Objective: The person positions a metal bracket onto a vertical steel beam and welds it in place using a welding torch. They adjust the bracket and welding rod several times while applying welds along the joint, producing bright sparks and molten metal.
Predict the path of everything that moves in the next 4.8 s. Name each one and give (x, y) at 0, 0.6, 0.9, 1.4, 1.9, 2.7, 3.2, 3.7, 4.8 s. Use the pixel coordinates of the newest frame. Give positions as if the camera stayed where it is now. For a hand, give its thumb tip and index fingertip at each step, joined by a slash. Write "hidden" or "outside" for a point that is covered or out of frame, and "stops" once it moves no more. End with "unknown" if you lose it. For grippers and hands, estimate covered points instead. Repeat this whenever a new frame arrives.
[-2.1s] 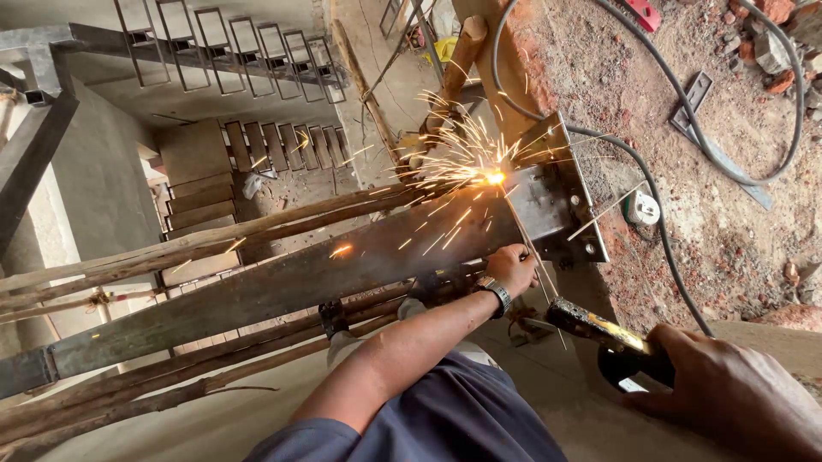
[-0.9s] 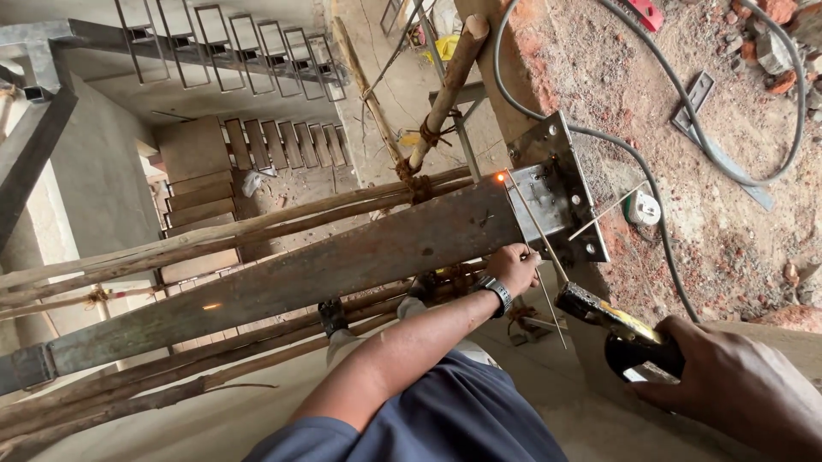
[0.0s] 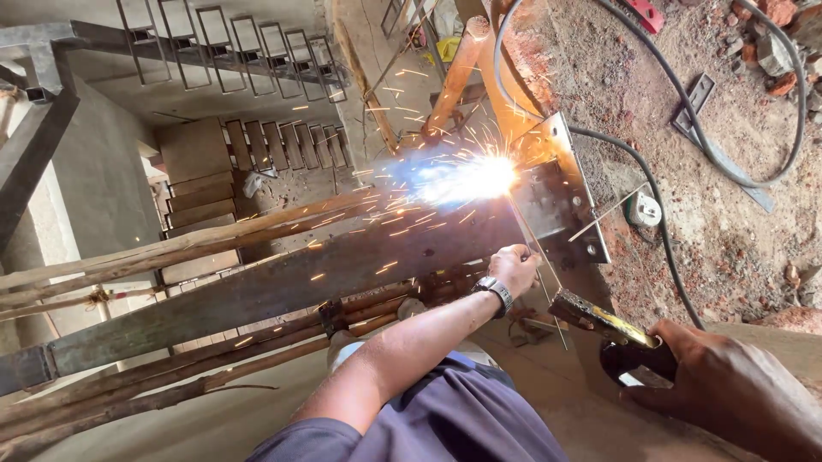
black electrode holder with electrode: (625, 341) (680, 339) (698, 351) (684, 365) (673, 373) (769, 295) (652, 368) hidden (664, 369)
thin loose welding rod: (539, 277) (532, 272) (532, 265) (534, 268) (537, 269) (535, 268) (540, 268) (550, 294) (549, 285)
left hand: (539, 256)/(539, 262) (537, 258)/(533, 271) (541, 267)/(538, 277) (544, 271)/(541, 280) (545, 270)/(542, 281) (545, 270)/(541, 282) (544, 266)/(543, 278) (549, 273)/(541, 286) (549, 271)/(547, 283)
right hand: (632, 394)/(661, 358) (676, 404)/(717, 354) (692, 418)/(718, 365) (687, 434)/(716, 383) (679, 441)/(703, 388) (770, 418)/(781, 373) (680, 412)/(693, 369) unknown

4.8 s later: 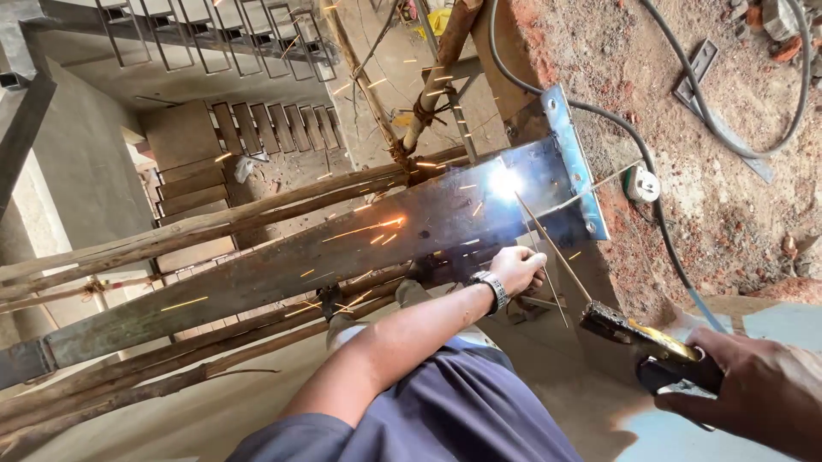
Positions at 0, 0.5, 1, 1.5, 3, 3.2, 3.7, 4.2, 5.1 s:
black electrode holder with electrode: (660, 352) (657, 350) (657, 351) (661, 340) (696, 376) (692, 384) (692, 393) stops
left hand: (545, 256)/(543, 268) (544, 258)/(541, 267) (542, 257)/(540, 268) (541, 258)/(539, 269) (536, 247)/(535, 267) (536, 246)/(538, 267) (539, 247)/(538, 269) (531, 241)/(540, 259) (539, 248)/(539, 268)
right hand: (667, 403)/(694, 367) (662, 401)/(693, 364) (665, 402)/(690, 367) (662, 393)/(689, 350) (699, 427)/(728, 391) (702, 434)/(725, 398) (705, 445)/(727, 403) (719, 448)/(738, 406) (711, 444)/(732, 400)

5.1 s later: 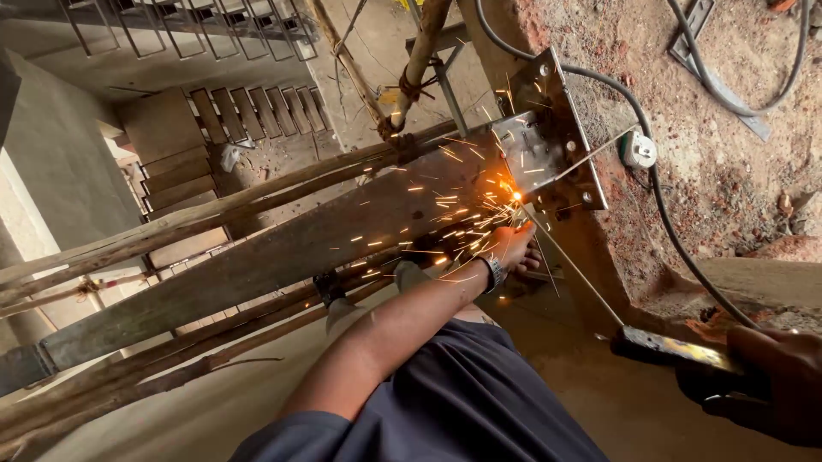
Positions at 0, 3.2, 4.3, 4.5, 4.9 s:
black electrode holder with electrode: (694, 362) outside (562, 383) (547, 388) (514, 369)
thin loose welding rod: (542, 257) hidden hidden hidden (543, 224)
gray welding cable: (654, 182) (388, 146) (392, 124) (398, 124) (392, 129)
left hand: (533, 224)/(534, 244) outside (528, 237)/(525, 230) (552, 239)/(552, 235) (553, 246)/(554, 243)
right hand: (711, 407)/(731, 363) outside (502, 377)/(549, 374) (486, 384)/(535, 382) (453, 368)/(532, 359)

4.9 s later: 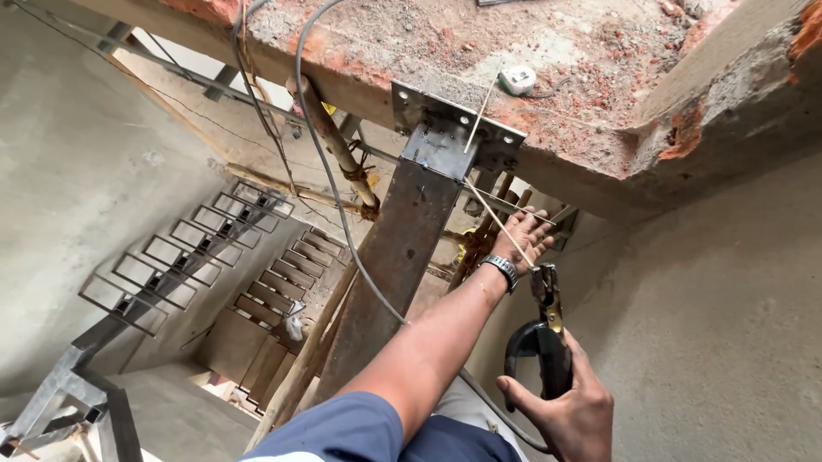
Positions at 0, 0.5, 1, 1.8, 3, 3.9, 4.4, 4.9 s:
black electrode holder with electrode: (547, 346) (525, 341) (521, 335) (521, 334) (518, 334) (572, 337) (496, 328) (495, 330)
thin loose welding rod: (511, 205) (517, 207) (517, 204) (519, 205) (531, 214) (243, 410) (287, 387) (341, 360)
gray welding cable: (347, 237) (349, 232) (347, 232) (349, 230) (349, 231) (343, 277) (333, 309) (353, 314)
left hand: (532, 215)/(531, 211) (538, 217)/(534, 210) (537, 219)/(533, 211) (538, 217)/(536, 211) (544, 228)/(548, 225) (268, 433)/(268, 434) unknown
right hand: (502, 382)/(556, 328) (474, 378)/(542, 332) (472, 372)/(536, 326) (468, 368)/(534, 324) (468, 372)/(524, 328) (530, 372)/(579, 343) (464, 371)/(501, 318) (468, 371)/(508, 336)

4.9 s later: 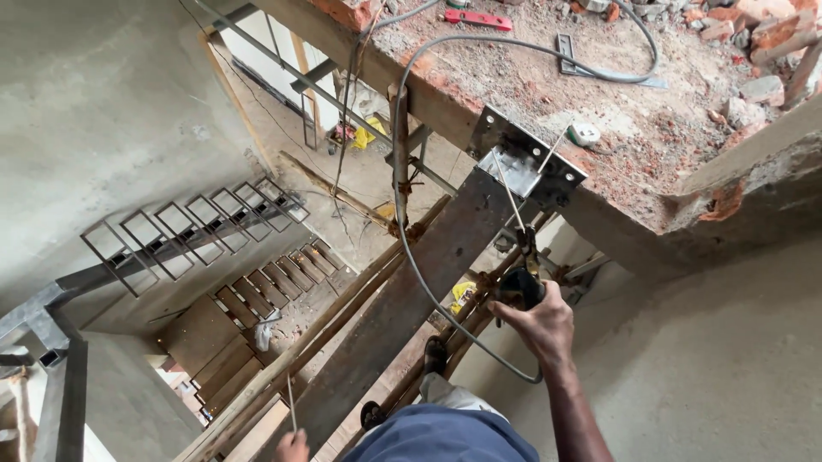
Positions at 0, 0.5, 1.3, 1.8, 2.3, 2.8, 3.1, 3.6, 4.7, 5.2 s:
black electrode holder with electrode: (524, 276) (511, 281) (560, 272) (566, 268) (487, 281) (484, 287) (486, 286) (491, 283) stops
thin loose welding rod: (360, 298) (435, 275) (458, 199) hidden hidden hidden hidden hidden hidden hidden
gray welding cable: (403, 237) (406, 239) (383, 173) (400, 177) (381, 232) (388, 231) (388, 230) (392, 227) stops
right hand: (494, 304)/(531, 286) (486, 303)/(522, 282) (516, 285)/(555, 273) (525, 284)/(563, 274) (461, 302)/(490, 281) (468, 303)/(491, 292) (470, 302)/(492, 292) (475, 298)/(497, 289) stops

